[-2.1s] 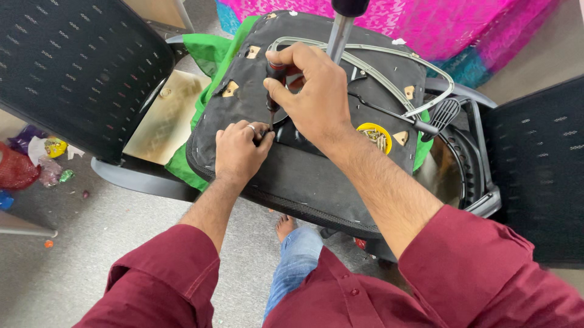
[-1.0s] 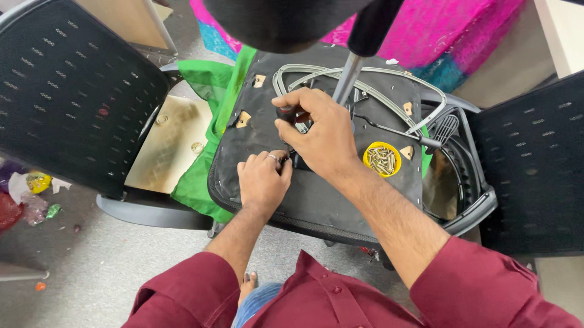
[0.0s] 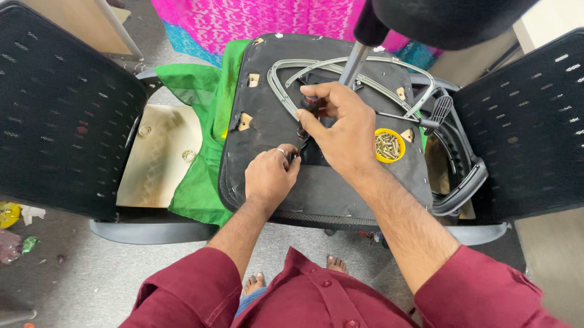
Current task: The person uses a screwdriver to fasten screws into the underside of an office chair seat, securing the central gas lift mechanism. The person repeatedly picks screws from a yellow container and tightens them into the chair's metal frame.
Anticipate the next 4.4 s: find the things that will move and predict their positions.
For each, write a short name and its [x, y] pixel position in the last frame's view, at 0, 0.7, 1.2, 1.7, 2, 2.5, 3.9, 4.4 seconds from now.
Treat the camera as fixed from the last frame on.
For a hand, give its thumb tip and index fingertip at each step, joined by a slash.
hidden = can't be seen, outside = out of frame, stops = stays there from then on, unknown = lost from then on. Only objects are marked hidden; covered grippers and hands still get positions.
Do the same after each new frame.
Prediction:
red and black screwdriver: [304, 128] [297, 118] [297, 120] [299, 117] [299, 120] [298, 122] [299, 116] [299, 122]
left hand: [297, 160]/[295, 154] [308, 124]/[303, 113] [309, 127]/[295, 108] [304, 132]/[291, 108] [309, 128]/[298, 114] [308, 125]/[291, 113] [309, 125]/[296, 102] [308, 127]/[291, 111]

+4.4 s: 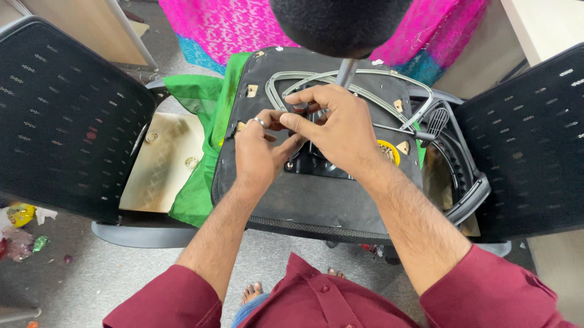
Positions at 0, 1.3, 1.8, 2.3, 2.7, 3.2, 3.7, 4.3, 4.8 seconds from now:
left hand: [303, 135]/[287, 120] [304, 134]/[292, 115] [302, 136]/[290, 114] [302, 139]/[289, 118] [307, 134]/[292, 113] [289, 171]/[283, 144] [287, 169]/[283, 160] [287, 169]/[281, 165] [287, 169]/[283, 166]
right hand: [291, 120]/[293, 100] [289, 120]/[290, 94] [295, 117]/[293, 94] [292, 117]/[295, 95] [295, 115]/[293, 94] [297, 113]/[297, 89] [295, 112]/[300, 89] [295, 113]/[299, 94] [290, 113]/[294, 98]

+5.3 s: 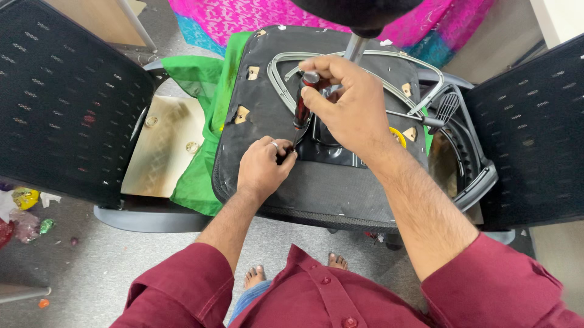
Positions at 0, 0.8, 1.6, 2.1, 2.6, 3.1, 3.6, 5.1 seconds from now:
right hand: [303, 90]/[303, 68] [300, 95]/[299, 73] [292, 94]/[293, 71] [292, 93]/[296, 74] [298, 91]/[298, 68] [292, 94]/[297, 74] [287, 90]/[293, 75] [287, 94]/[288, 75]

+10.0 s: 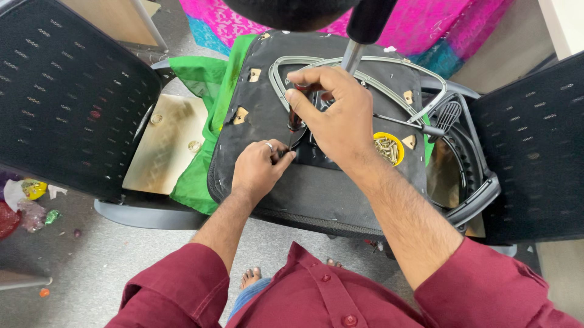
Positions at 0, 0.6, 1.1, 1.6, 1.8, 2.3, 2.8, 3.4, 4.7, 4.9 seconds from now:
red and black screwdriver: [295, 116] [295, 116] [295, 116] [294, 116] [295, 115] [298, 115] [295, 116] [297, 114] [298, 114] [307, 110]
right hand: [292, 97]/[294, 79] [290, 95]/[295, 75] [296, 93]/[295, 73] [289, 94]/[294, 76] [296, 91]/[298, 71] [295, 90]/[300, 74] [292, 93]/[295, 74] [295, 92]/[300, 72] [292, 101]/[300, 70] [307, 90]/[323, 58]

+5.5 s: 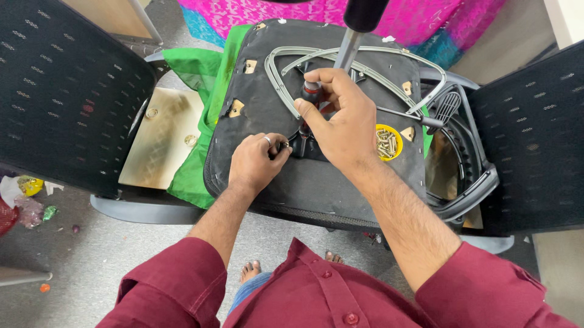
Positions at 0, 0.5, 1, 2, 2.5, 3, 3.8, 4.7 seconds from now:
red and black screwdriver: [306, 124] [308, 117] [312, 120] [311, 120] [312, 120] [310, 113] [295, 103] [295, 104]
left hand: [286, 152]/[284, 145] [289, 150]/[282, 148] [290, 147]/[283, 145] [289, 150]/[288, 144] [294, 149]/[281, 144] [293, 146]/[282, 147] stops
right hand: [301, 104]/[311, 79] [300, 105]/[315, 83] [306, 103]/[323, 81] [307, 101]/[324, 78] [308, 102]/[326, 78] [300, 115]/[320, 75] [284, 104]/[304, 68] [282, 95]/[305, 71]

